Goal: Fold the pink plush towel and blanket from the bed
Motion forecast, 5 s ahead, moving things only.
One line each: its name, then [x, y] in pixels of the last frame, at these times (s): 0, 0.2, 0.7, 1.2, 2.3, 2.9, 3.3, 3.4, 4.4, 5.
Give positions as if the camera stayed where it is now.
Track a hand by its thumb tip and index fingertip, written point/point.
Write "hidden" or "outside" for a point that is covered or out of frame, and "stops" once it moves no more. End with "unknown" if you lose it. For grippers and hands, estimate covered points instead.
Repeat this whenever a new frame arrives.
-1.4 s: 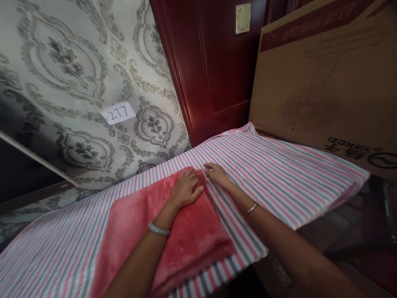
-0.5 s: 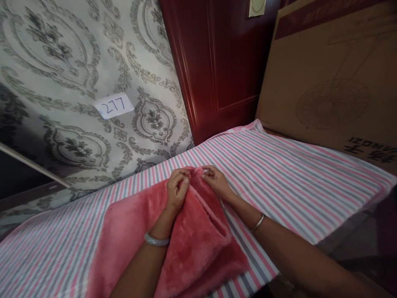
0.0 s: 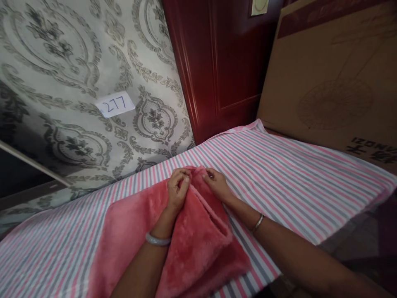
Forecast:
left hand: [189, 177]/[189, 185] [188, 177]/[190, 184] [189, 177]/[189, 185] [189, 177]/[188, 185] [193, 178]/[191, 186] [194, 178]/[193, 185] [191, 174]/[194, 168] [197, 177]/[196, 169] [152, 226]/[142, 208] [149, 229]/[143, 209]
right hand: [203, 175]/[201, 172] [205, 173]/[203, 166] [197, 182]/[191, 170] [194, 182]/[187, 178] [214, 201]/[207, 194] [202, 208]/[197, 204] [226, 211]/[215, 207] [228, 209]/[217, 203] [184, 198]/[187, 181] [185, 200]/[188, 183]

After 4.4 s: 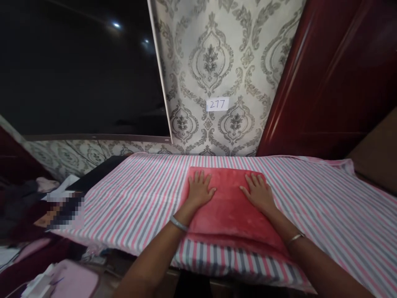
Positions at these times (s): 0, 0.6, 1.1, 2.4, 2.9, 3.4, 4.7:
left hand: [215, 187]/[209, 174] [213, 187]/[209, 175] [209, 221]/[212, 201] [184, 228]/[195, 212] [236, 249]/[244, 224] [234, 248]/[243, 223] [231, 244]/[237, 234]
right hand: [241, 184]/[245, 174] [242, 185]/[246, 176] [241, 222]/[235, 204] [276, 249]/[263, 227] [225, 193]/[220, 179] [224, 196]/[219, 183] [224, 219]/[216, 203]

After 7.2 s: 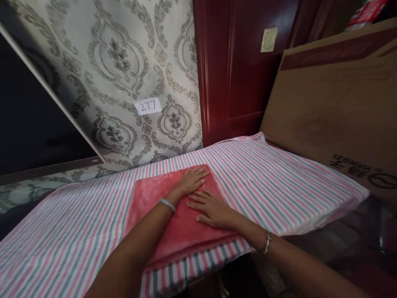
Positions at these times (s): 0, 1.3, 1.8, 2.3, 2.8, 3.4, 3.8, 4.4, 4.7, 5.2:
pink plush towel: [179, 213] [179, 213] [179, 213] [179, 213] [179, 213] [179, 213] [175, 203] [173, 230] stops
left hand: [205, 180]/[210, 172] [192, 248]/[195, 222] [195, 252]/[197, 227] [157, 259]/[154, 235] [153, 259]/[154, 236] [130, 271]/[140, 245] [112, 244]/[124, 221] [111, 185]/[115, 182] [154, 205]/[158, 197] [186, 232]/[185, 211]
right hand: [193, 220]/[185, 204] [170, 189]/[165, 179] [169, 199]/[165, 188] [136, 215]/[135, 202] [138, 215]/[136, 202] [234, 238]/[221, 217] [230, 204]/[218, 192] [206, 157]/[204, 161] [187, 173]/[182, 170] [179, 196]/[175, 187]

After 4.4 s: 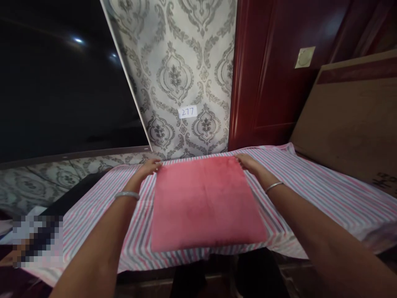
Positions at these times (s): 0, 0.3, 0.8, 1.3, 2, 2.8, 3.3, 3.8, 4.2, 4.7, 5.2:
pink plush towel: [205, 201] [204, 203] [204, 203] [204, 203] [204, 203] [204, 203] [204, 203] [204, 204] [197, 180] [195, 193] [195, 199]
left hand: [163, 164]/[163, 163] [189, 185]/[190, 180] [211, 210]/[211, 196] [212, 212]/[212, 196] [187, 182]/[185, 175] [183, 181]/[179, 175] [174, 179]/[169, 175] [176, 175]/[172, 178] [160, 158]/[156, 155] [150, 219]/[157, 210] [171, 201]/[168, 188]
right hand: [233, 155]/[231, 159] [215, 166]/[211, 164] [206, 185]/[202, 177] [211, 181]/[210, 173] [201, 177]/[201, 173] [213, 172]/[214, 169] [220, 170]/[225, 165] [220, 168]/[222, 173] [224, 148]/[226, 145] [235, 205]/[228, 197] [214, 195]/[211, 180]

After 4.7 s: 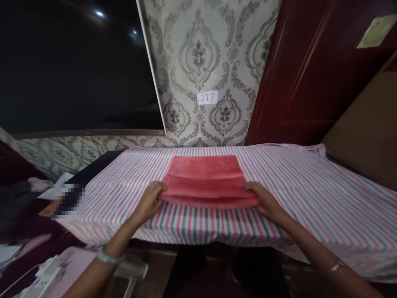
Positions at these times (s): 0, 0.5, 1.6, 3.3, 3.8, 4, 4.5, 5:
left hand: [161, 198]/[168, 191] [182, 184]/[180, 171] [192, 162]/[187, 156] [204, 192]/[198, 176] [210, 203]/[202, 184] [211, 208]/[202, 189] [189, 204]/[186, 191] [164, 214]/[171, 194]
right hand: [248, 199]/[241, 189] [227, 186]/[225, 170] [215, 158]/[218, 152] [209, 185]/[210, 173] unknown

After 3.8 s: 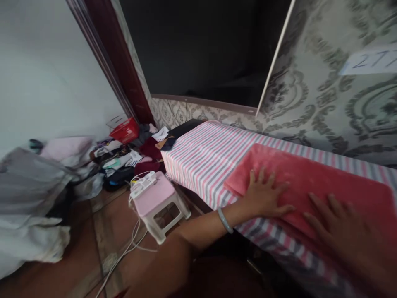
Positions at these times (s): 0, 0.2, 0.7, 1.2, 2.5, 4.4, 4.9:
pink plush towel: [313, 192] [313, 192] [313, 192] [313, 192] [304, 185] [322, 203] [312, 201]
left hand: [293, 210]/[287, 183] [289, 214]/[283, 188] [261, 194]/[260, 179] [228, 186]/[242, 173] [233, 172]/[242, 164] [273, 143]/[265, 135] [263, 158]/[259, 157]

